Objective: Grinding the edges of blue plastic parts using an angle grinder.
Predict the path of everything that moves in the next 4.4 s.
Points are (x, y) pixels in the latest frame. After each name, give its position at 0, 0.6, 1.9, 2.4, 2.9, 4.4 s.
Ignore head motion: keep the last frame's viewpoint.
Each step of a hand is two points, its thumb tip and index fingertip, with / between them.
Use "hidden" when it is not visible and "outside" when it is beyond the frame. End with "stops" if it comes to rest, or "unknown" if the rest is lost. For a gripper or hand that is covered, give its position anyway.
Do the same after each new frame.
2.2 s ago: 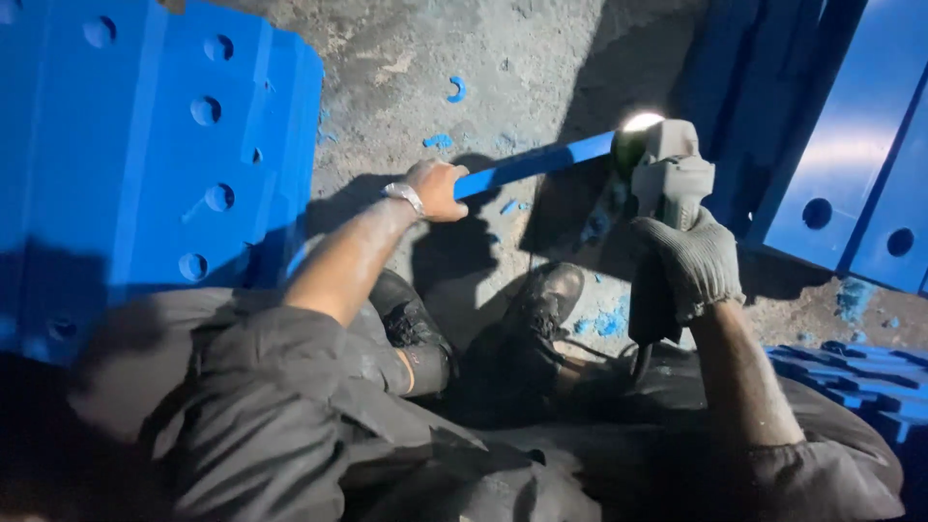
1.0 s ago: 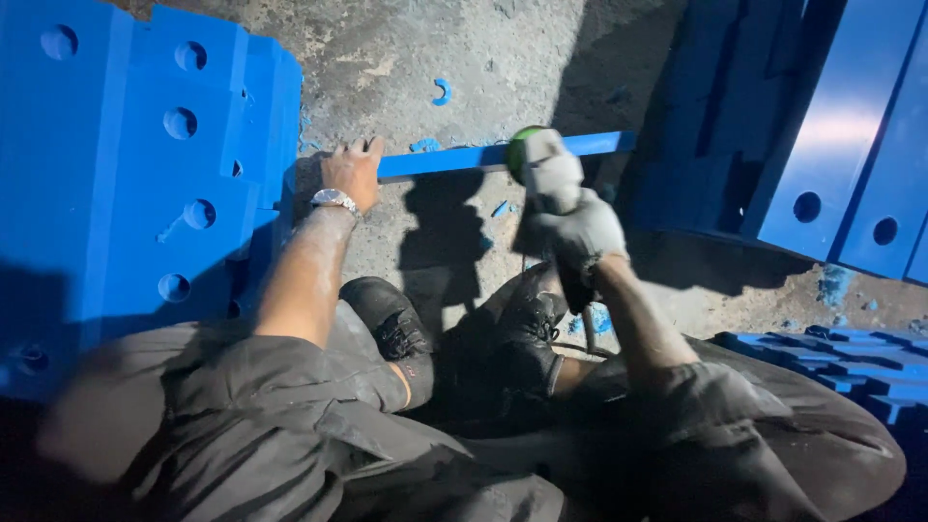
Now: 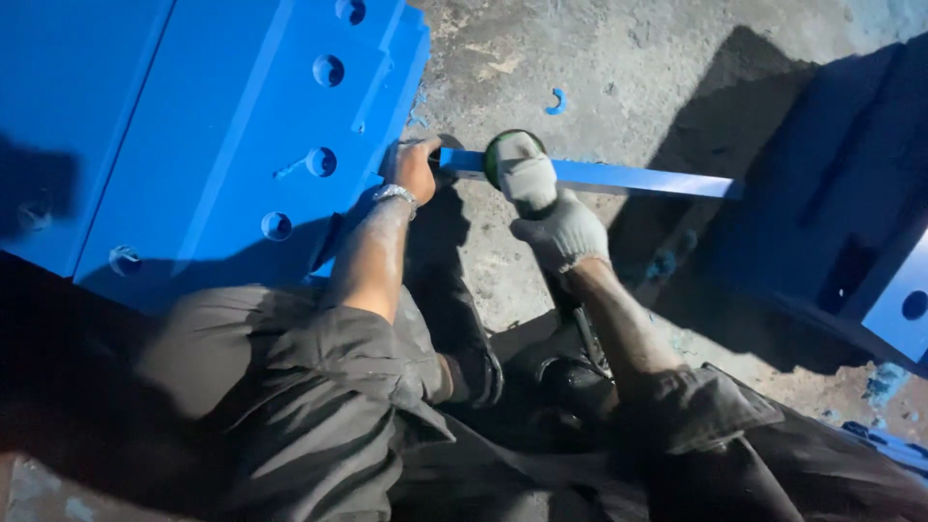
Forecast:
angle grinder with green disc: (534, 196) (522, 190) (870, 372) (797, 442) (744, 417) (801, 416)
blue plastic plate with holes: (583, 175) (596, 173) (734, 211) (713, 226) (724, 228) (711, 222)
left hand: (438, 170)/(445, 147) (449, 164)/(451, 151) (717, 232)/(730, 185) (675, 256)/(715, 227) (673, 265)/(728, 241) (681, 271)/(725, 242)
right hand: (518, 225)/(552, 207) (502, 223)/(540, 202) (815, 379)/(827, 356) (729, 476)/(777, 441) (686, 451)/(750, 436) (726, 448)/(770, 422)

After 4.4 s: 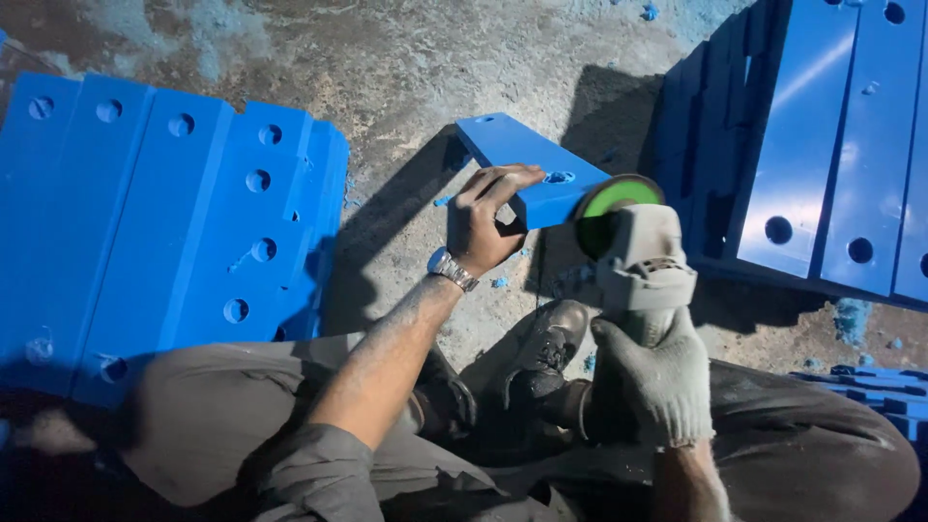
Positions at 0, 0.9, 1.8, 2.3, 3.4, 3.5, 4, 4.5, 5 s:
angle grinder with green disc: (641, 290) (703, 294) (619, 281) (587, 259) (518, 257) (553, 255) (516, 261) (507, 264) (579, 256)
blue plastic plate with holes: (529, 162) (532, 136) (456, 225) (460, 226) (470, 223) (466, 222) stops
left hand: (527, 205)/(540, 172) (478, 136)/(484, 120) (504, 231)/(504, 206) (441, 243)/(432, 212) (439, 230)/(438, 209) (447, 239)/(436, 209) (439, 231)/(436, 210) (435, 233)/(436, 210) (446, 238)/(435, 209)
right hand: (590, 328)/(630, 306) (673, 317)/(677, 306) (591, 301)/(623, 307) (559, 279)/(586, 274) (498, 287)/(535, 269) (523, 284)/(555, 272) (495, 289)/(534, 273) (494, 293)/(531, 277) (557, 278)/(585, 272)

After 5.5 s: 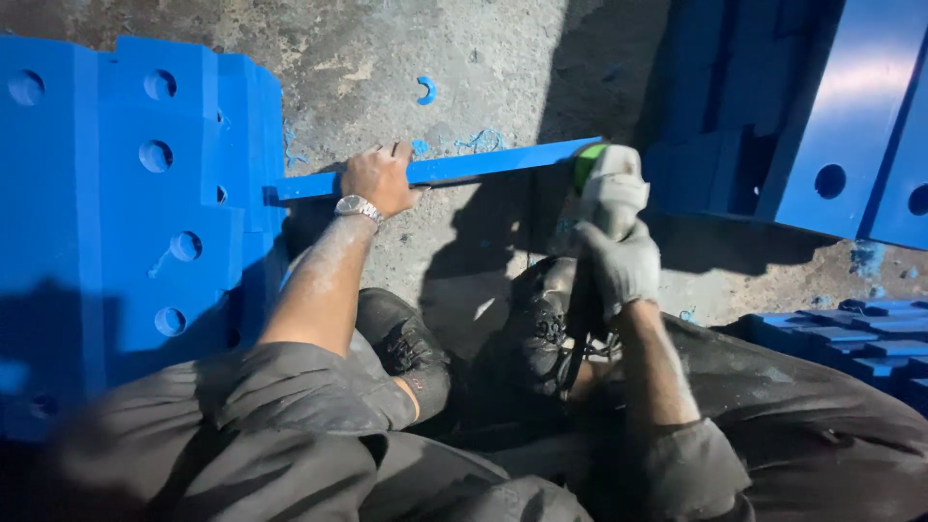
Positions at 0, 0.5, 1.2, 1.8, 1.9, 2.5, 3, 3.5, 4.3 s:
angle grinder with green disc: (612, 206) (604, 211) (536, 203) (596, 193) (600, 195) (541, 190) (594, 183) (517, 199) (566, 195)
blue plastic plate with holes: (439, 171) (438, 169) (443, 172) (520, 154) (528, 151) (545, 145) stops
left hand: (423, 190)/(407, 154) (424, 192)/(405, 156) (422, 194)/(408, 161) (464, 186)/(452, 158) (471, 183)/(462, 157) (425, 195)/(422, 172) (429, 192)/(420, 172) (417, 190)/(421, 166) (420, 190)/(417, 165)
right hand: (578, 225)/(607, 224) (573, 232)/(598, 232) (517, 232)/(552, 222) (569, 216)/(602, 206) (572, 216)/(606, 206) (517, 218)/(550, 202) (555, 209)/(588, 196) (496, 237)/(525, 213) (531, 230)/(563, 212)

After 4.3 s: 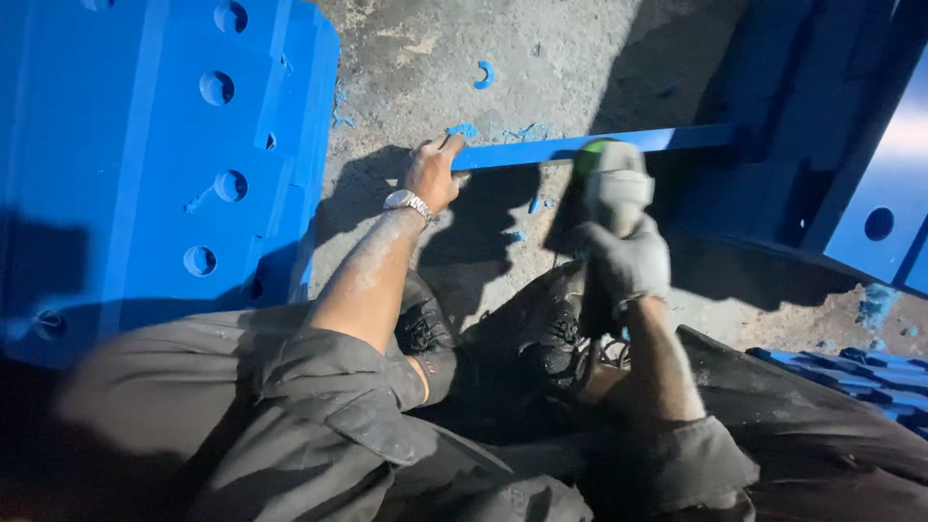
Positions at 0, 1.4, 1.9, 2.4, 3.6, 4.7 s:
angle grinder with green disc: (618, 203) (548, 202) (548, 195) (517, 183) (740, 179) (656, 268)
blue plastic plate with holes: (592, 148) (602, 145) (608, 143) (596, 136) (568, 114) (569, 72)
left hand: (461, 172)/(464, 147) (438, 171)/(445, 152) (450, 170)/(450, 150) (446, 163)/(443, 145) (466, 129)/(432, 96) (525, 114)/(543, 74)
right hand: (577, 232)/(608, 219) (515, 233)/(555, 210) (510, 230)/(551, 206) (486, 221)/(529, 192) (690, 220)/(716, 212) (617, 329)/(642, 282)

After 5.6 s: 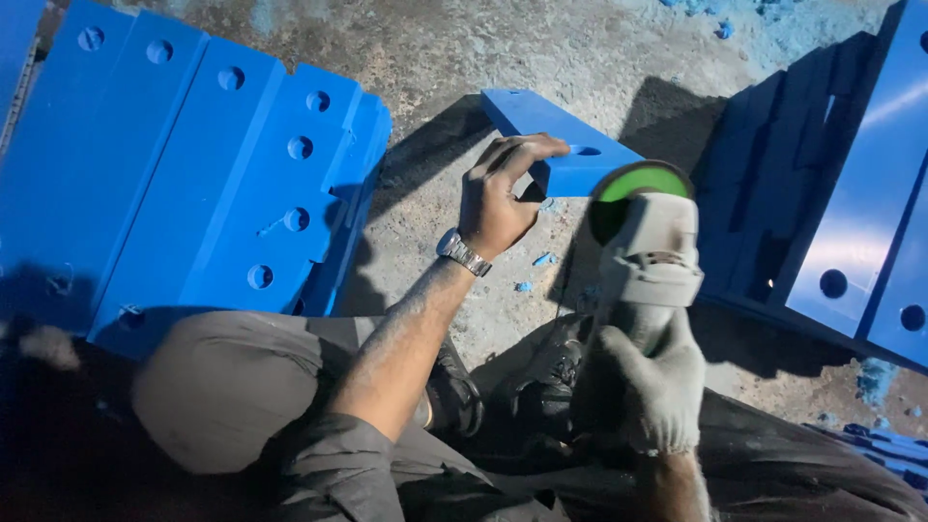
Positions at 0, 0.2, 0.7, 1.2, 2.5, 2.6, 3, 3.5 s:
angle grinder with green disc: (648, 287) (597, 281) (605, 279) (592, 293) (601, 297) (622, 291) (606, 299) (674, 292)
blue plastic plate with holes: (558, 138) (565, 132) (567, 129) (585, 140) (599, 143) (598, 142) (596, 141) (522, 143)
left hand: (551, 173)/(561, 145) (558, 173)/(563, 149) (556, 181)/(564, 152) (543, 173)/(564, 155) (538, 176)/(560, 152) (538, 177)/(559, 151) (534, 173)/(545, 142) (485, 198)/(470, 167)
right hand: (604, 333)/(636, 296) (569, 339)/(604, 296) (578, 336)/(610, 299) (570, 348)/(601, 306) (583, 355)/(598, 314) (593, 352)/(606, 310) (582, 356)/(596, 322) (647, 331)/(651, 310)

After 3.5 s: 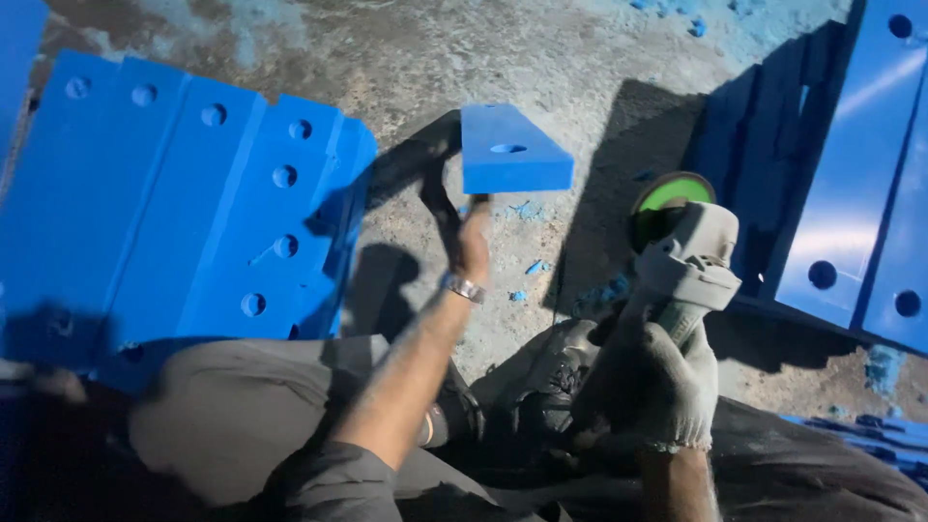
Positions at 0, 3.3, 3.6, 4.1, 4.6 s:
angle grinder with green disc: (674, 287) hidden (710, 260) outside outside
blue plastic plate with holes: (510, 145) (194, 261) (200, 292) stops
left hand: (481, 202)/(465, 172) (288, 237)/(238, 210) (453, 213)/(432, 162) outside/(753, 459) (801, 385)/(774, 344)

